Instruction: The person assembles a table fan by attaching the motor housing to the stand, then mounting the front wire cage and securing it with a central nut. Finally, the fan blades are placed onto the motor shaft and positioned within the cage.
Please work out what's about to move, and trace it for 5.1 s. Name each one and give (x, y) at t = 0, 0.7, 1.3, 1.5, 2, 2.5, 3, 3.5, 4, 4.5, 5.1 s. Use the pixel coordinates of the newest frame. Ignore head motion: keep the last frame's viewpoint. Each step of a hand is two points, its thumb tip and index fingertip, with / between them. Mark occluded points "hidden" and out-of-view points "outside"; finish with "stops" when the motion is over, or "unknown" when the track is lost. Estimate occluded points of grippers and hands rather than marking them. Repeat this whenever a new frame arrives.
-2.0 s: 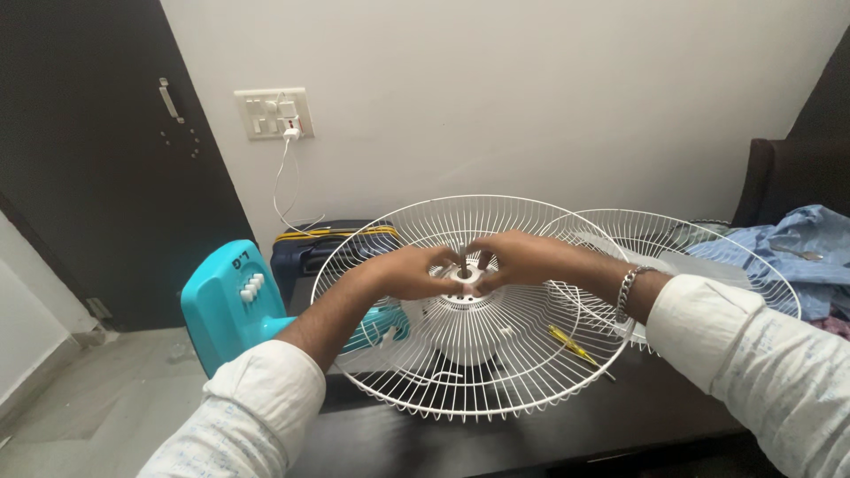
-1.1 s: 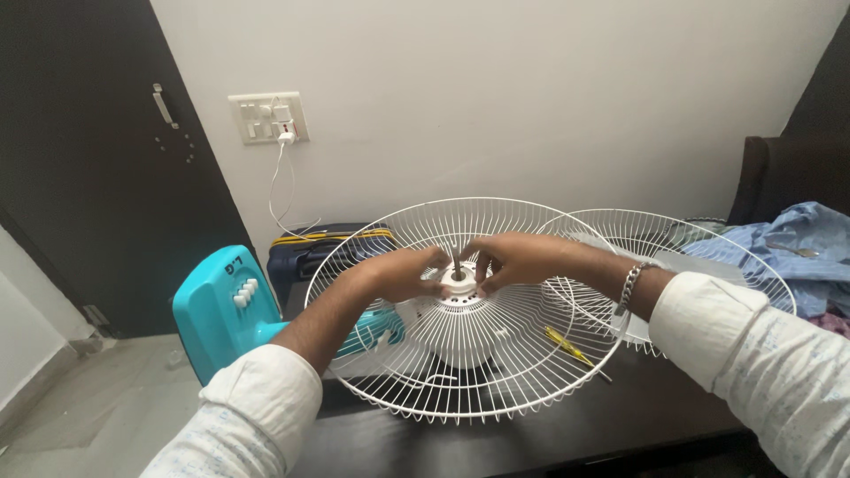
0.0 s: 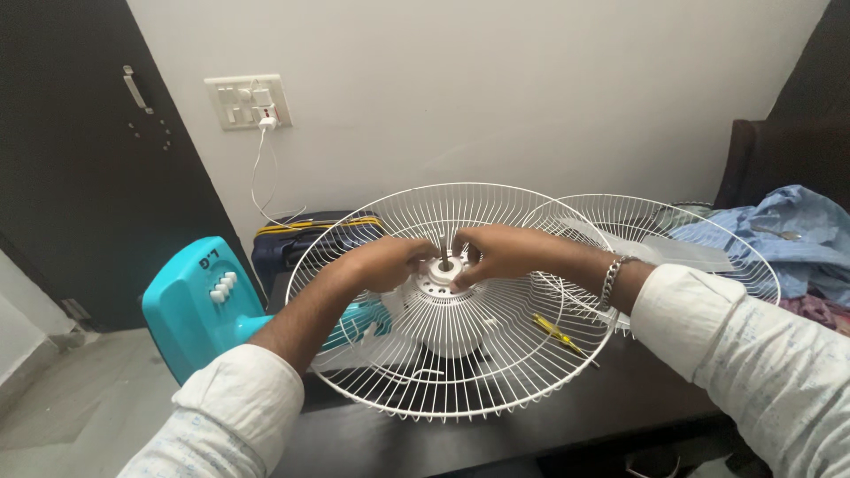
left hand: (416, 266)/(433, 252) (430, 282)/(438, 251) (440, 281)/(438, 254) (440, 282)/(437, 254) (429, 267)/(441, 253) (435, 279)/(439, 255) (425, 264)/(433, 256) (445, 296)/(429, 256) (427, 269)/(439, 258) (438, 285)/(432, 256) (426, 267)/(429, 257)
right hand: (458, 287)/(461, 255) (459, 275)/(469, 269) (458, 280)/(460, 252) (469, 283)/(461, 256) (463, 278)/(451, 252) (452, 283)/(450, 259) (453, 292)/(446, 263) (463, 282)/(463, 257) (455, 288)/(448, 264) (459, 283)/(461, 254) (459, 292)/(450, 255)

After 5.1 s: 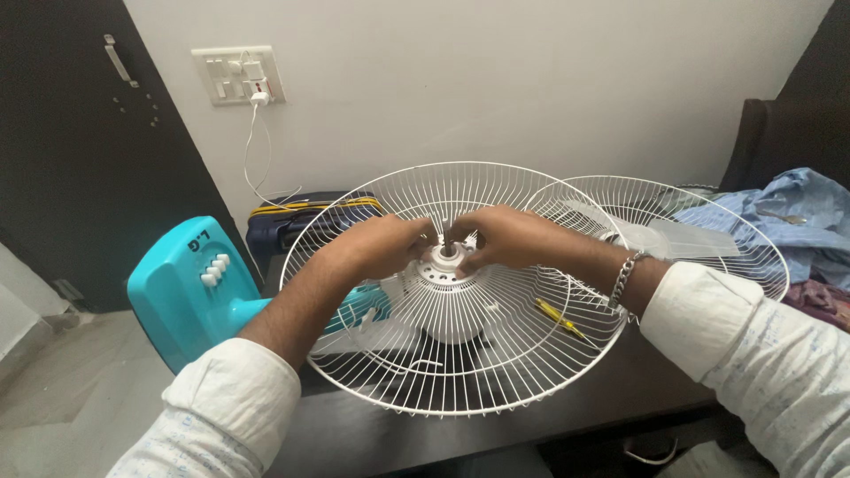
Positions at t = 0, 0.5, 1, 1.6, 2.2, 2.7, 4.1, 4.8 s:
left hand: (425, 251)/(428, 240) (439, 279)/(432, 242) (420, 258)/(431, 241) (431, 278)/(425, 241) (440, 277)/(435, 242) (428, 270)/(434, 234) (437, 278)/(428, 245) (442, 282)/(425, 243)
right hand: (459, 277)/(450, 238) (463, 267)/(461, 236) (456, 273)/(446, 240) (445, 272)/(454, 244) (455, 262)/(458, 250) (454, 260)/(462, 255) (452, 271)/(453, 251) (451, 257)/(450, 238)

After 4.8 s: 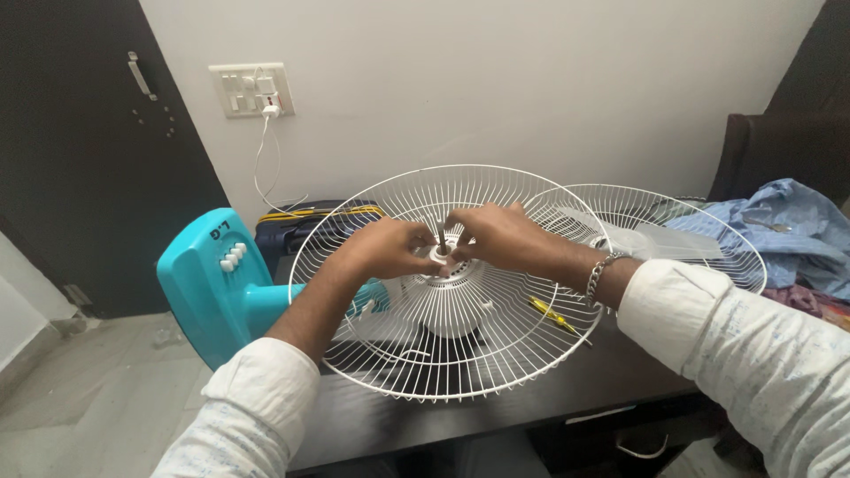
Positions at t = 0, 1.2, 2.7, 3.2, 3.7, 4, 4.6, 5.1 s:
left hand: (444, 277)/(428, 242) (426, 260)/(430, 242) (447, 273)/(436, 245) (438, 270)/(448, 245) (435, 277)/(455, 247) (433, 278)/(458, 256) (431, 278)/(457, 265) (432, 268)/(462, 235)
right hand: (453, 254)/(453, 237) (462, 268)/(445, 239) (460, 259)/(458, 248) (480, 268)/(467, 242) (483, 273)/(470, 248) (486, 276)/(467, 250) (485, 274)/(470, 249) (486, 267)/(469, 240)

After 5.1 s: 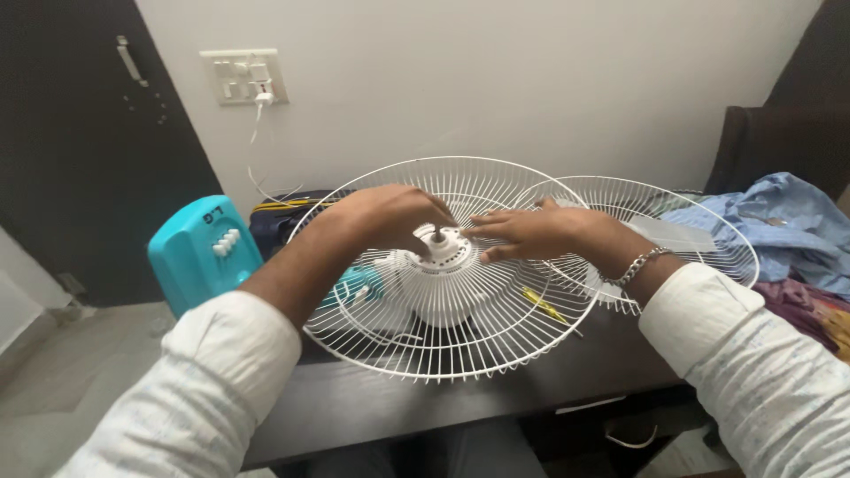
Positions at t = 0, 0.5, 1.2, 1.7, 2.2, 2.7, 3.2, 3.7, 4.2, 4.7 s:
white plastic locking nut: (440, 244) (434, 228) stops
teal table fan stand with motor: (339, 288) (339, 288) (297, 288) (303, 276) stops
white wire rear fan cage: (444, 266) (444, 266) (447, 258) (446, 263) (442, 252) (435, 251) (427, 236) (435, 240) stops
left hand: (426, 259)/(457, 225) (275, 280)/(265, 274) (276, 272)/(318, 262) (283, 257)/(313, 243) (282, 256)/(307, 235) (279, 260)/(308, 235) (279, 241)/(309, 229) (284, 244)/(319, 227) (297, 255)/(339, 238) (368, 276)/(379, 271)
right hand: (481, 258)/(464, 231) (567, 185)/(563, 171) (499, 283)/(508, 251) (510, 282)/(503, 280) (508, 274)/(498, 279) (504, 266)/(494, 272) (576, 245)/(516, 255) (586, 238)/(533, 243) (588, 244)/(553, 235) (594, 254)/(554, 257)

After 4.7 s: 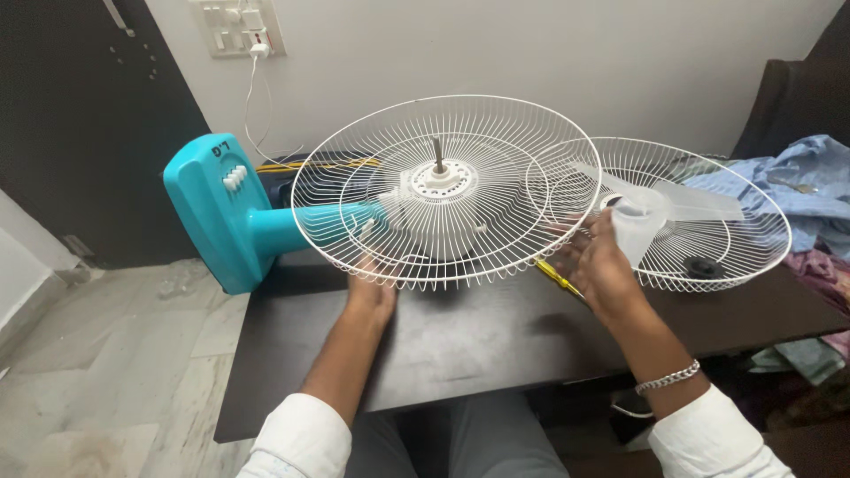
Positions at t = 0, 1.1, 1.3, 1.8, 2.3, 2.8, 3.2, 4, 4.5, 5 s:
translucent three-blade fan propeller: (641, 207) (641, 207) (641, 207) (641, 207) (641, 207) (629, 225) (630, 226) (707, 110) (544, 78) (448, 84)
left hand: (374, 239)/(385, 235) (510, 265)/(525, 237) (520, 267)/(538, 244) (543, 261)/(559, 244) (567, 272)/(581, 261) (589, 308)/(603, 300) (587, 290)/(593, 277) (617, 331)/(625, 297) (447, 131)/(367, 12) (407, 161)/(435, 129)
right hand: (603, 211)/(562, 217) (537, 302)/(544, 270) (535, 304)/(544, 272) (539, 306)/(549, 275) (602, 265)/(610, 258) (658, 237)/(686, 215) (664, 225)/(681, 218) (721, 151)/(721, 158) (622, 73)/(621, 73) (528, 99)/(527, 81)

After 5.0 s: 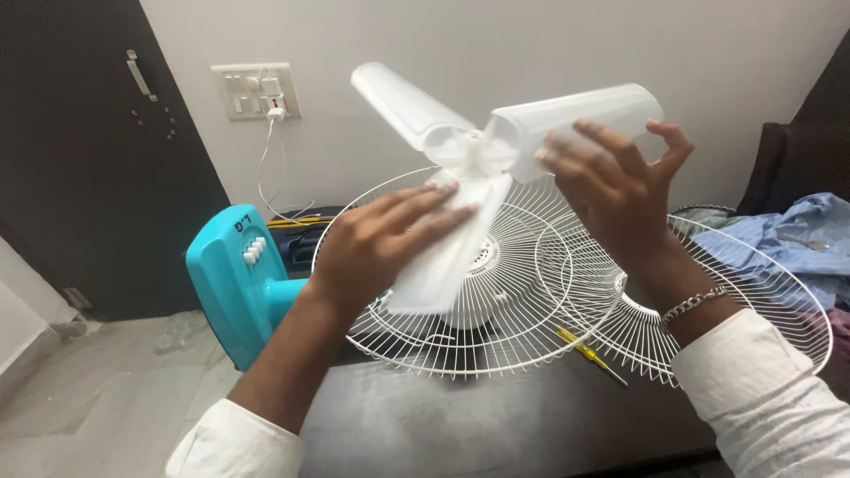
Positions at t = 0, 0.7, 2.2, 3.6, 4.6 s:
translucent three-blade fan propeller: (473, 153) (430, 165) (453, 192) (463, 220) (470, 235)
left hand: (435, 230)/(466, 202) (372, 191)/(380, 191) (294, 201)/(260, 188) (485, 310)/(454, 260) (336, 320)/(323, 260)
right hand: (552, 168)/(552, 153) (488, 255)/(496, 172) (525, 223)/(503, 189) (514, 243)/(504, 208) (559, 356)/(539, 328)

